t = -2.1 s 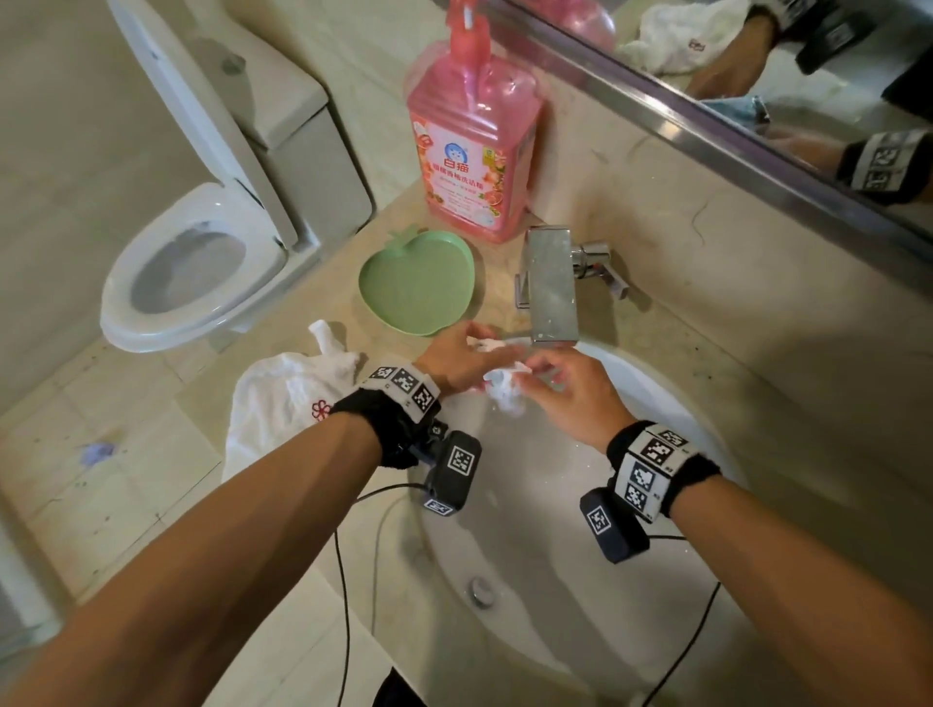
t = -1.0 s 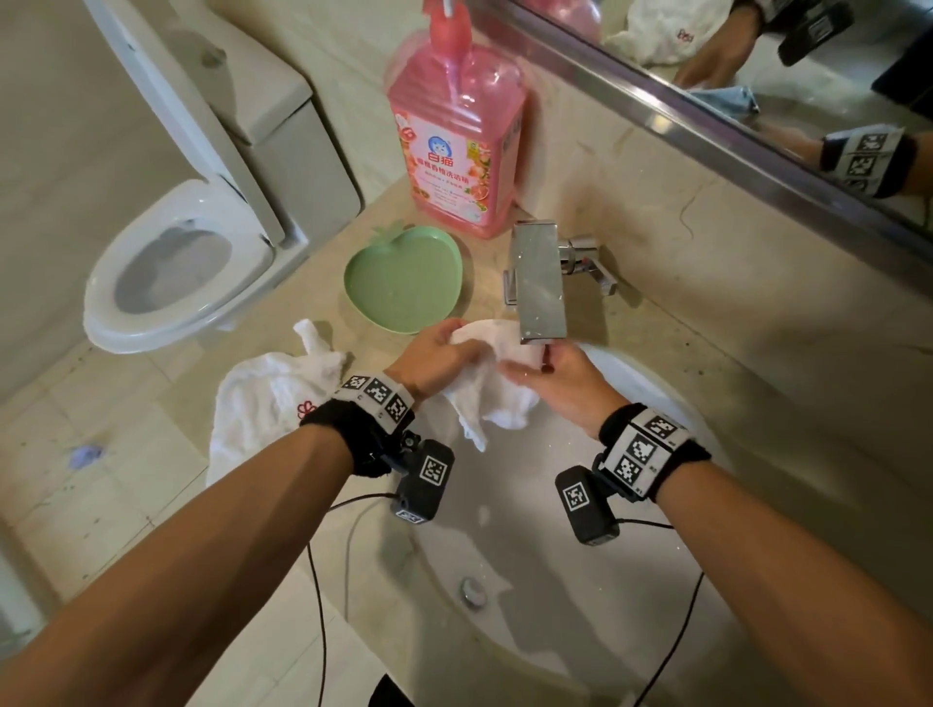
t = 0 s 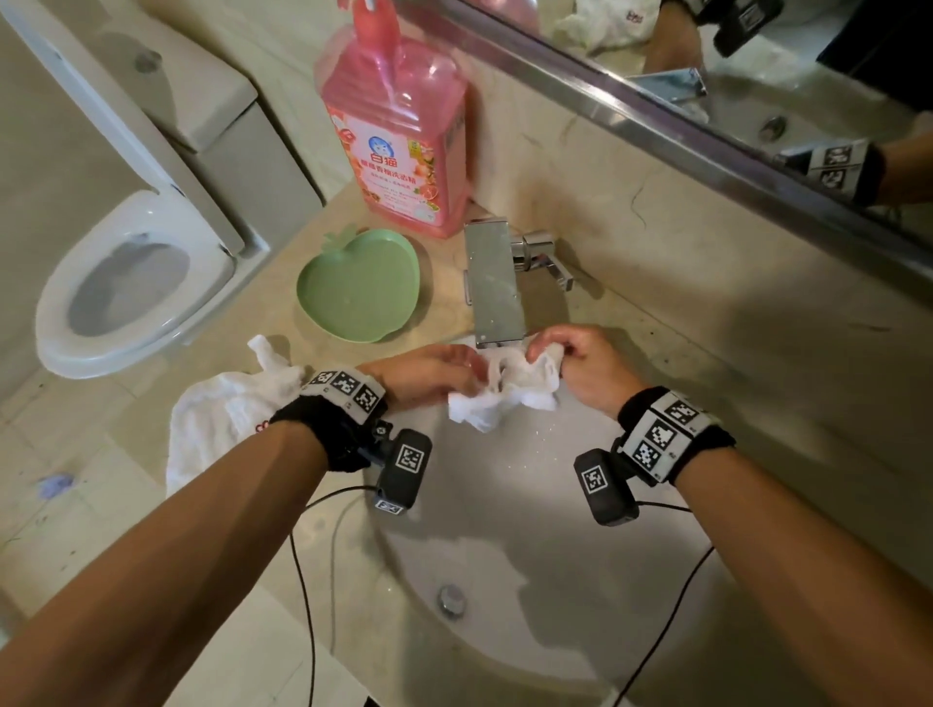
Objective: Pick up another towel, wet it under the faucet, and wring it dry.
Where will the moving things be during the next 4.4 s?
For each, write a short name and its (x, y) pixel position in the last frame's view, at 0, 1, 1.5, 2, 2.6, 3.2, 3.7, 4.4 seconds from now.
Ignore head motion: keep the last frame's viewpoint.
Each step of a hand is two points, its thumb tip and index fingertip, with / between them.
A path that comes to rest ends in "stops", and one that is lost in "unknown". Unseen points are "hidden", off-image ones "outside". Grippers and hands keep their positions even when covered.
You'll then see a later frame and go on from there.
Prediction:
small white towel: (506, 385) (489, 382) (519, 373) (502, 379) (476, 380) (485, 378) (485, 377) (478, 369)
left hand: (478, 395)/(489, 380) (473, 406)/(476, 343) (493, 385)/(491, 352) (496, 374)/(494, 359) (463, 393)/(454, 354) (486, 351)/(471, 339) (488, 418)/(486, 345) (461, 374)/(458, 327)
right hand: (551, 363)/(527, 360) (483, 406)/(494, 386) (500, 400)/(509, 348) (501, 392)/(502, 378) (500, 371)/(494, 366) (495, 363)/(496, 325) (511, 379)/(487, 337) (488, 392)/(474, 370)

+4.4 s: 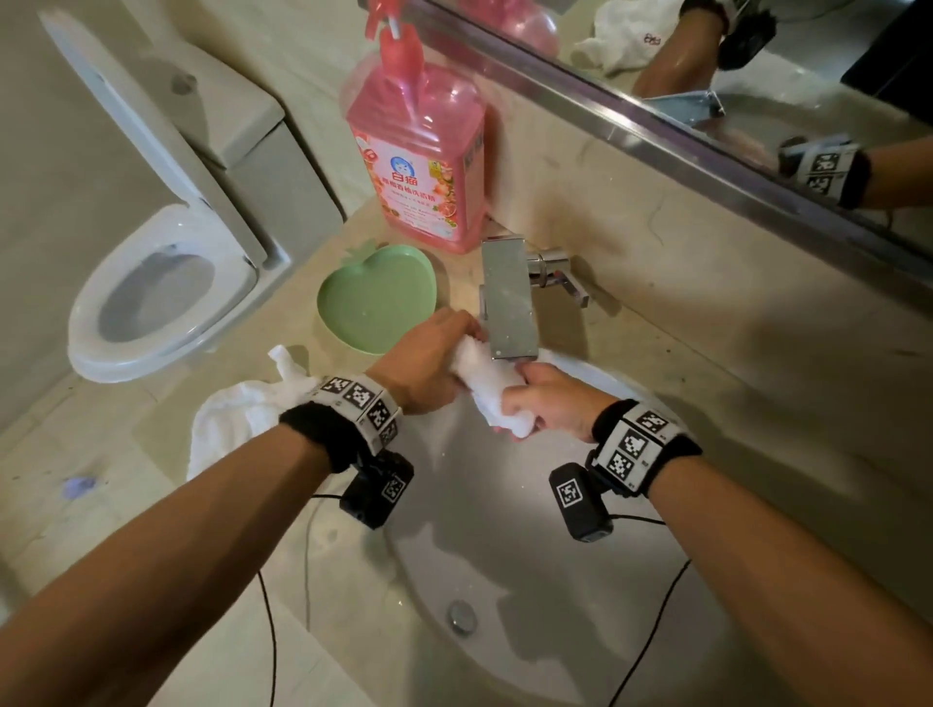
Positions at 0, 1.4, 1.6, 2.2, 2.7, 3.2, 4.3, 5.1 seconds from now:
small white towel: (491, 383) (492, 445) (495, 463) (520, 474) (539, 462) (534, 488) (553, 467) (525, 501)
left hand: (474, 388)/(473, 342) (448, 434)/(481, 396) (457, 442)/(468, 405) (493, 492)/(484, 478) (499, 501)/(528, 418) (476, 470)/(506, 436) (511, 519)/(536, 428) (491, 511)/(510, 485)
right hand: (501, 407)/(488, 385) (478, 485)/(478, 445) (468, 505)/(476, 453) (545, 481)/(542, 463) (512, 484)/(524, 469) (507, 545)/(526, 515) (526, 496)/(539, 472) (501, 548)/(523, 521)

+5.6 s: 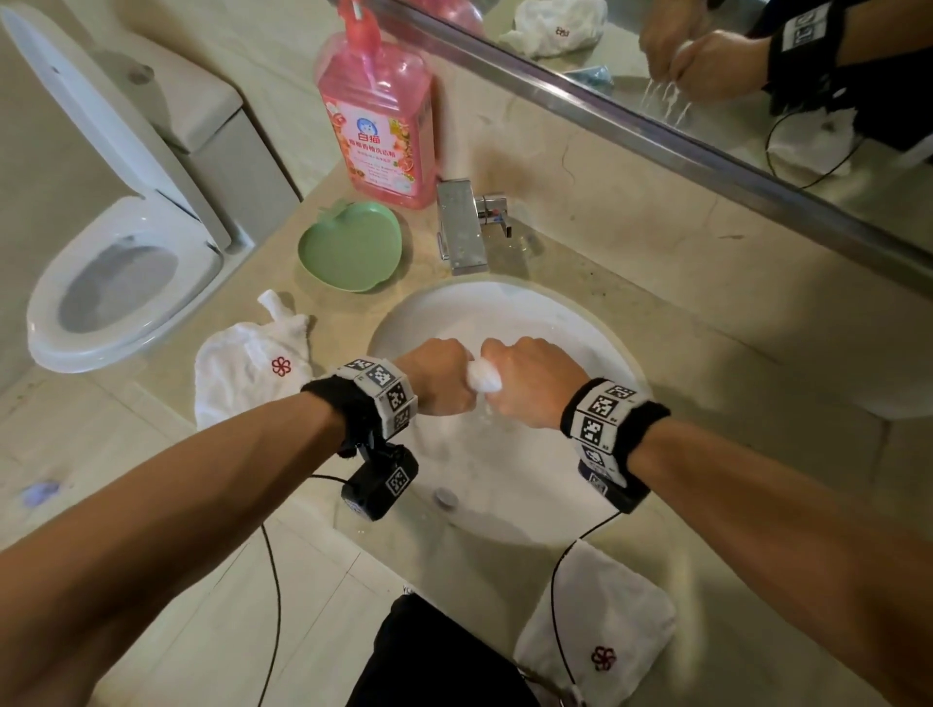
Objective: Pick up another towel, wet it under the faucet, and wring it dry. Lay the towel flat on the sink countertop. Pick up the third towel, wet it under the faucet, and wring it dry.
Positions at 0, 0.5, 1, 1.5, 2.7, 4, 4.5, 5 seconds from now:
small white towel: (483, 376) (482, 353) (476, 324) (412, 340) (434, 410) (599, 622) stops
white towel with red flower and hanging loop: (251, 366) (251, 366) (251, 366) (251, 366) (251, 366) (251, 366) (247, 371) (252, 335)
left hand: (465, 399)/(470, 391) (461, 380)/(462, 375) (463, 348)/(462, 320) (372, 328)/(351, 287) (387, 389)/(372, 351) (387, 453)/(389, 430) (238, 397)/(252, 380) (269, 295)/(287, 328)
right hand: (488, 387)/(491, 361) (486, 360)/(489, 335) (455, 362)/(483, 320) (388, 355)/(403, 327) (469, 469)/(445, 434) (456, 505)/(455, 507) (274, 408)/(281, 373) (257, 302)/(263, 306)

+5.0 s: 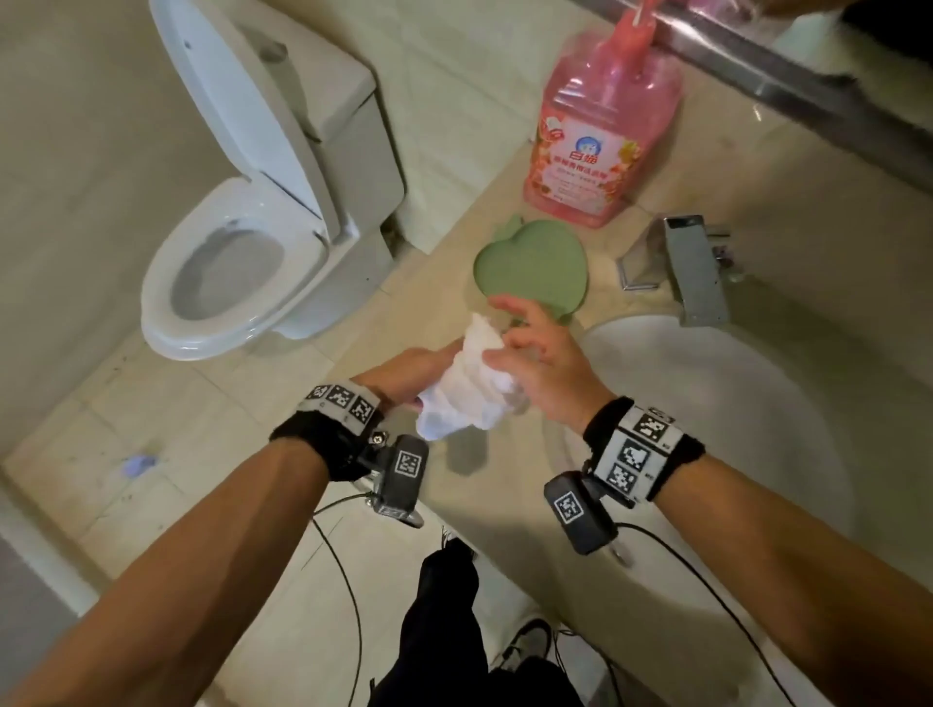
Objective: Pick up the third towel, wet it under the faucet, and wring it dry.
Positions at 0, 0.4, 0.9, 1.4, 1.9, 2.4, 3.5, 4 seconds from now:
white towel with red flower and hanging loop: (469, 386) (522, 324) (510, 334) (529, 334) (640, 467) (691, 506) (670, 434) (723, 496)
left hand: (475, 337)/(477, 366) (518, 327)/(513, 324) (513, 300)/(497, 312) (504, 288)/(516, 299) (678, 304)/(637, 334) (615, 402)/(590, 391) (719, 214)/(750, 277) (916, 464)/(923, 406)
right hand: (484, 354)/(487, 357) (539, 277)/(560, 255) (530, 274)/(543, 250) (563, 326)/(587, 302) (718, 445)/(706, 456) (855, 369)/(810, 359) (773, 180)/(687, 263) (798, 319)/(782, 185)

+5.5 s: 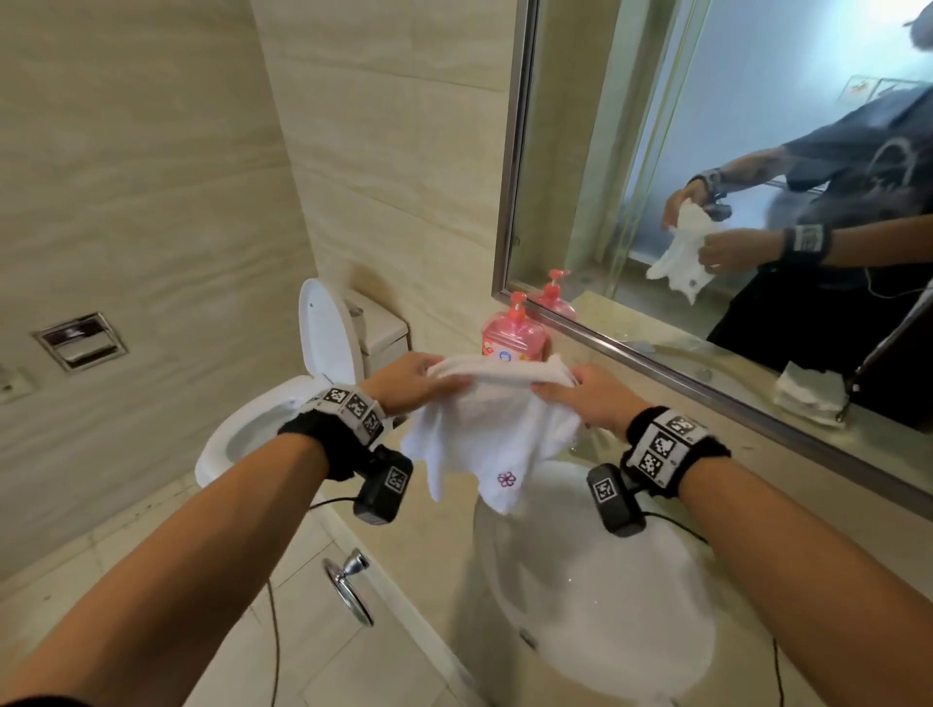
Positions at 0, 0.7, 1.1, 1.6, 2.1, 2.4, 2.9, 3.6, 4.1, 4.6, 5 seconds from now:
white towel with red flower and hanging loop: (493, 423) (483, 404) (495, 399) (490, 389) (488, 411) (503, 384) (505, 372) (489, 430) (496, 397) (504, 438) (507, 443)
left hand: (472, 373)/(461, 388) (517, 371)/(498, 378) (467, 368)/(453, 386) (493, 326)/(498, 356) (441, 416)/(440, 402) (484, 353)/(477, 373) (504, 335)/(513, 376) (468, 408)/(470, 399) (476, 323)/(487, 362) (526, 357)/(523, 387) (458, 403)/(447, 407)
right hand: (531, 383)/(544, 398) (510, 332)/(516, 325) (523, 378)/(526, 379) (498, 330)/(489, 361) (527, 413)/(539, 400) (536, 372)/(540, 376) (512, 344)/(502, 370) (514, 407)/(524, 409) (522, 331)/(517, 358) (519, 332)/(509, 363) (535, 409)/(549, 413)

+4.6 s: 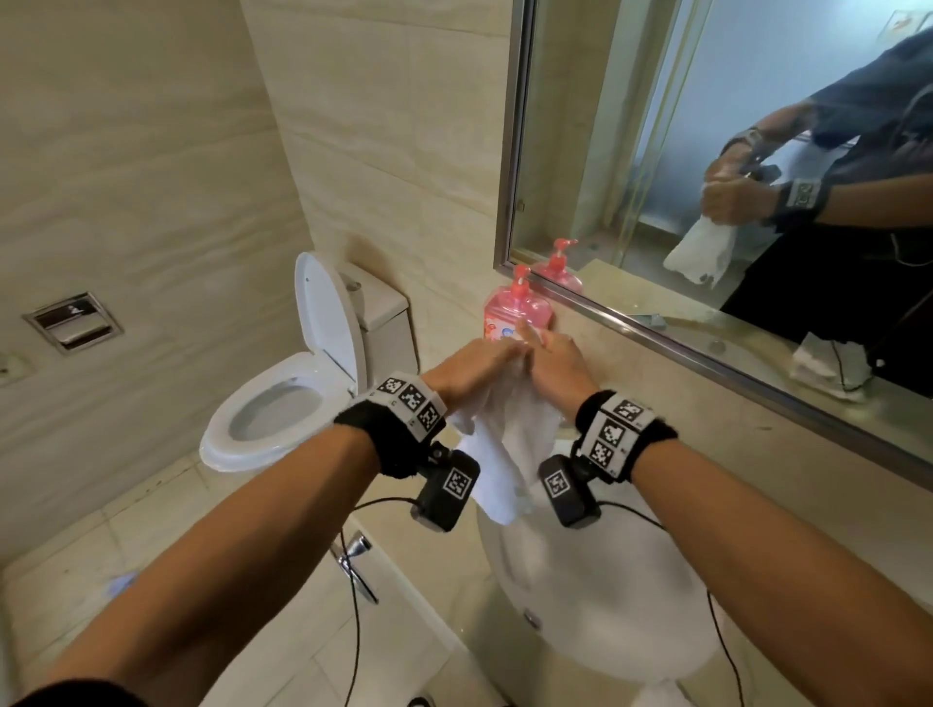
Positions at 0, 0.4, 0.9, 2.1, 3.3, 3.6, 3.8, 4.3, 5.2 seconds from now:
white towel with red flower and hanging loop: (506, 430) (509, 433) (507, 411) (495, 384) (516, 369) (526, 400) (531, 454) (579, 459) (560, 462)
left hand: (529, 343)/(526, 375) (456, 392)/(445, 395) (509, 316)/(517, 349) (496, 314)/(507, 349) (514, 315)/(529, 358) (542, 365)/(544, 384) (526, 409)/(512, 436) (560, 453)/(548, 464) (551, 430)/(536, 441)
right hand: (522, 314)/(511, 347) (540, 396)/(554, 400) (515, 311)/(502, 345) (500, 325)/(493, 350) (519, 337)/(509, 362) (532, 371)/(537, 390) (544, 444)/(557, 460) (601, 420)/(590, 403) (566, 444)/(564, 450)

